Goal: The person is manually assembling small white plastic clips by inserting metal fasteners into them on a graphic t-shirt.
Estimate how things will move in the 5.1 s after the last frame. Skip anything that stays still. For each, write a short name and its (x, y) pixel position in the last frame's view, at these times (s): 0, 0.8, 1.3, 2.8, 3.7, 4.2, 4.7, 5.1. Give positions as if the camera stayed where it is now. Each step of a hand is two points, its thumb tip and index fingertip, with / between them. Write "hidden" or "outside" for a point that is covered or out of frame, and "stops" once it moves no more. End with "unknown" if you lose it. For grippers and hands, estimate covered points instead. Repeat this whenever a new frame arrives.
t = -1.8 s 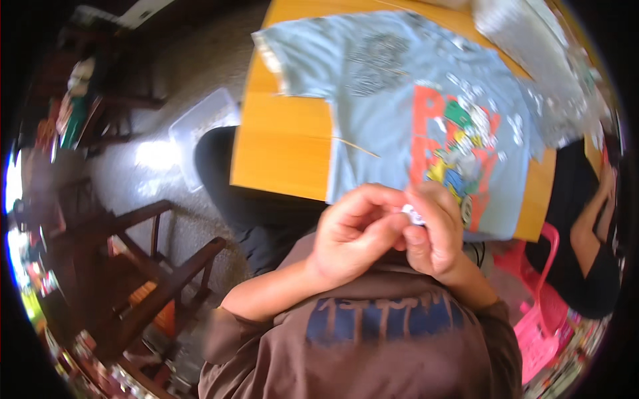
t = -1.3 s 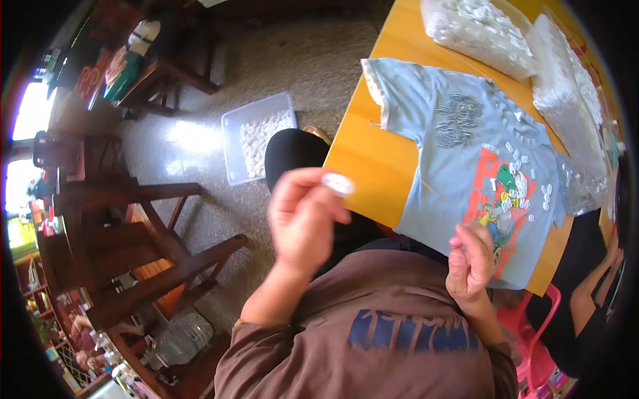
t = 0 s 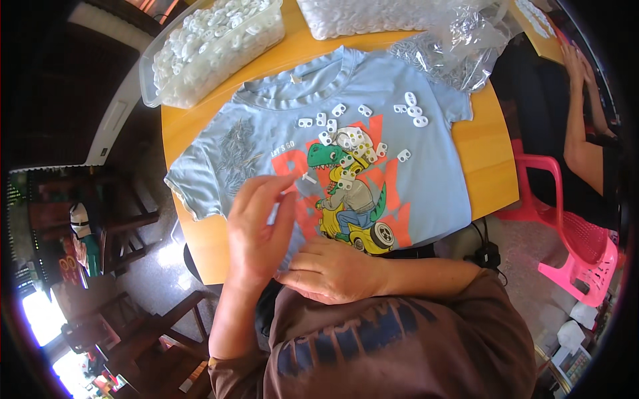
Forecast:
light blue dinosaur t-shirt: (334, 165) (334, 165) (334, 165) (334, 165) (327, 166) (337, 168) (322, 168) (322, 168)
small metal spring: hidden hidden hidden hidden hidden (295, 203) (311, 220) hidden
left hand: (288, 197)/(289, 180) (249, 193)/(248, 176) (244, 166)/(244, 155) (254, 162)/(250, 163) (268, 156)/(263, 156) (285, 212)/(284, 206) (304, 232)/(303, 220) (199, 152)/(196, 138)
right hand: (299, 286)/(287, 278) (296, 287)/(288, 281) (294, 284)/(296, 279) (298, 284)/(285, 278) (294, 286)/(281, 279) (324, 224)/(312, 208) (319, 221)/(312, 227) (312, 101)/(314, 96)

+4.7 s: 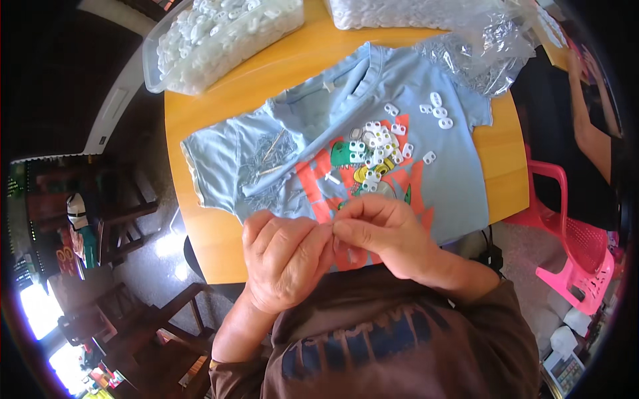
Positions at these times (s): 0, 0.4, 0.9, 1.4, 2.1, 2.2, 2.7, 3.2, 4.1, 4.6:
light blue dinosaur t-shirt: (351, 165) (351, 165) (340, 166) (340, 152) stops
small metal spring: (332, 224) hidden hidden hidden (442, 167) (445, 167) (413, 243) (314, 293) (313, 285) (315, 285)
white two-hole plastic insert: hidden hidden hidden hidden hidden hidden (366, 241) (307, 298) (306, 284) (312, 285)
left hand: (323, 236)/(326, 225) (209, 145)/(206, 130) (192, 142)/(187, 141) (208, 136)/(207, 125) (405, 158)/(414, 148) (403, 156)/(414, 145) (361, 250)/(363, 232) (302, 303)/(296, 288) (306, 290)/(296, 281) (311, 291)/(302, 283)
right hand: (342, 226)/(334, 232) (340, 98)/(341, 92) (327, 57)/(334, 59) (384, 87)/(389, 92) (444, 173)/(444, 175) (445, 173)/(445, 174) (424, 243)/(415, 237) (327, 296)/(322, 291) (324, 288)/(318, 281) (323, 288)/(322, 284)

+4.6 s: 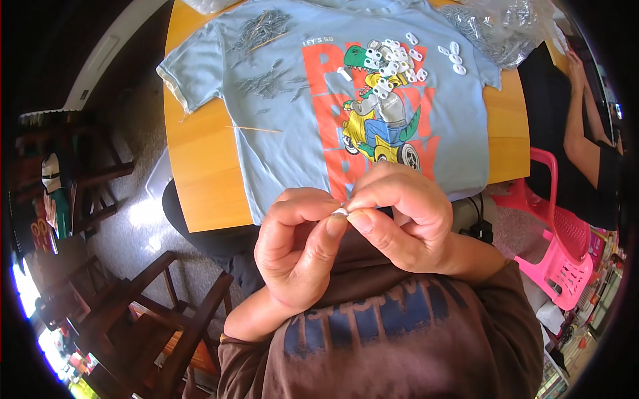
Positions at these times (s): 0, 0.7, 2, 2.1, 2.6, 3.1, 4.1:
small metal spring: (346, 209) (352, 214) (356, 215) (358, 213) (314, 190) (298, 175) (347, 216)
white two-hole plastic insert: (339, 212) (345, 216) (340, 214) (343, 213) (305, 191) (290, 176) (332, 214)
white oval plastic housing: (459, 70) (459, 70) (459, 70) (459, 70) (459, 70) (452, 68) (390, 187)
left hand: (336, 221)/(327, 209) (341, 223)/(332, 211) (334, 227)/(323, 211) (333, 224)/(325, 206) (302, 194)/(293, 179) (286, 179)/(277, 166) (325, 225)/(319, 202)
right hand: (355, 214)/(357, 206) (364, 214)/(360, 208) (361, 221)/(355, 205) (363, 222)/(357, 206) (377, 186)/(376, 161) (458, 74)/(462, 65) (396, 196)/(381, 173)

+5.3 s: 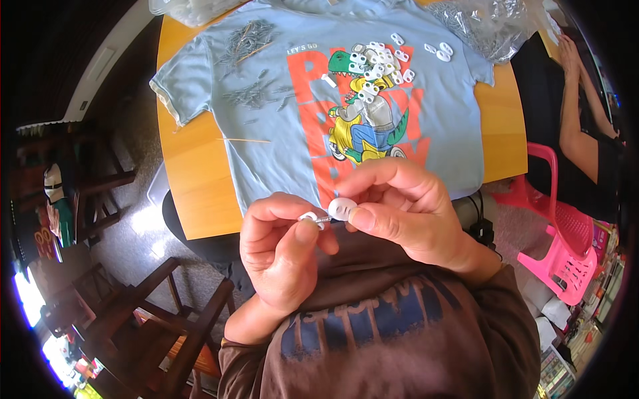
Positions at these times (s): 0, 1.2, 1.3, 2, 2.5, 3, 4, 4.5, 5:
white two-hole plastic insert: (310, 219) (317, 218) (317, 218) (328, 215) (333, 219) (336, 223) (331, 216) (323, 206) hidden
white oval plastic housing: (342, 208) (336, 205) (335, 205) (337, 202) (337, 207) (336, 212) (332, 214) (326, 200) hidden
left hand: (305, 225)/(297, 209) (314, 224)/(303, 212) (314, 224)/(304, 212) (322, 232)/(308, 188) (325, 238)/(308, 186) (327, 246)/(308, 196) (324, 235)/(309, 210) (311, 219)/(306, 192) (128, 233)/(121, 234)
right hand: (363, 216)/(343, 195) (348, 220)/(336, 189) (348, 219)/(336, 189) (352, 213)/(334, 182) (342, 229)/(327, 184) (343, 243)/(323, 190) (341, 227)/(326, 199) (351, 213)/(342, 171) (401, 152)/(394, 137)

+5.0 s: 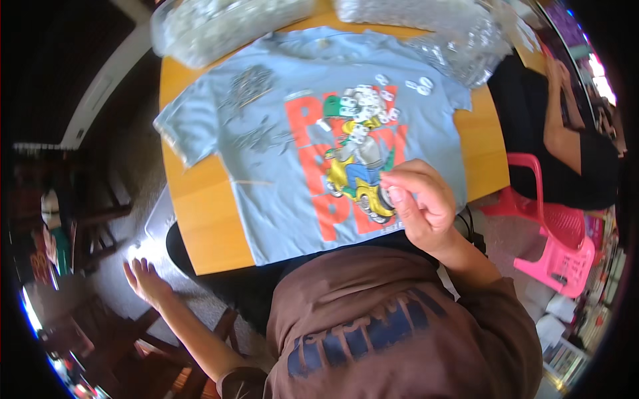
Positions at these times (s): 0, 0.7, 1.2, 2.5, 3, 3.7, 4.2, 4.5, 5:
white two-hole plastic insert: (411, 85) (411, 85) hidden (266, 237) (276, 221) (275, 218) (261, 223) (294, 241) (299, 246)
small metal spring: hidden hidden hidden hidden hidden (297, 144) (304, 161) (307, 232) (308, 243)
left hand: (132, 262)/(125, 262) (273, 144)/(279, 125) (412, 86)/(417, 81) (255, 242)/(256, 228) (274, 228)/(268, 216) (274, 225)/(268, 215) (261, 231)/(255, 216) (286, 251)/(282, 229) (294, 257)/(289, 236)
right hand: (395, 187)/(388, 175) (436, 111)/(440, 97) (433, 106)/(436, 100) (397, 127)/(398, 114) (311, 142)/(311, 131) (307, 139)/(314, 132) (317, 161)/(318, 156) (319, 227)/(319, 215) (321, 241)/(320, 230)

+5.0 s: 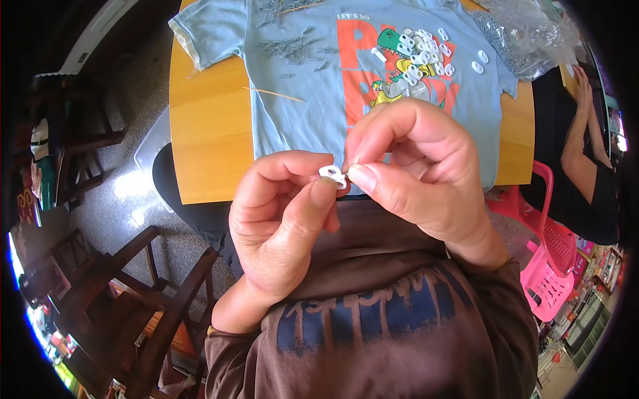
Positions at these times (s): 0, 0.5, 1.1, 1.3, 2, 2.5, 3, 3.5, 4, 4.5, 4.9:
white two-hole plastic insert: (332, 177) (335, 180) (339, 176) (327, 176) (319, 172) (321, 172) (340, 178) (362, 169) (360, 167) (364, 168) (367, 169)
small metal spring: (346, 174) (344, 182) (354, 176) (337, 176) (328, 171) (331, 171) (352, 179) (378, 170) (375, 167) (378, 167) hidden
white oval plastic housing: (477, 68) (477, 68) (477, 68) (477, 68) (477, 68) (477, 67) (438, 124) (402, 154) (399, 156) (392, 163) (386, 167)
left hand: (321, 191)/(319, 162) (330, 194)/(322, 168) (332, 189)/(325, 165) (324, 187)/(314, 168) (314, 177)/(305, 159) (316, 178)/(307, 159) (331, 184)/(323, 161) (349, 176)/(341, 154) (352, 177)/(346, 156) (357, 183)/(352, 159) (358, 190)/(358, 157)
right hand: (363, 175)/(368, 159) (366, 185)/(360, 173) (370, 188)/(364, 161) (351, 182)/(355, 169) (473, 79)/(480, 72) (479, 69)/(481, 63) (456, 112)/(424, 105) (417, 157)/(394, 133) (415, 163)/(395, 132) (399, 166)/(391, 139) (392, 174)/(384, 139)

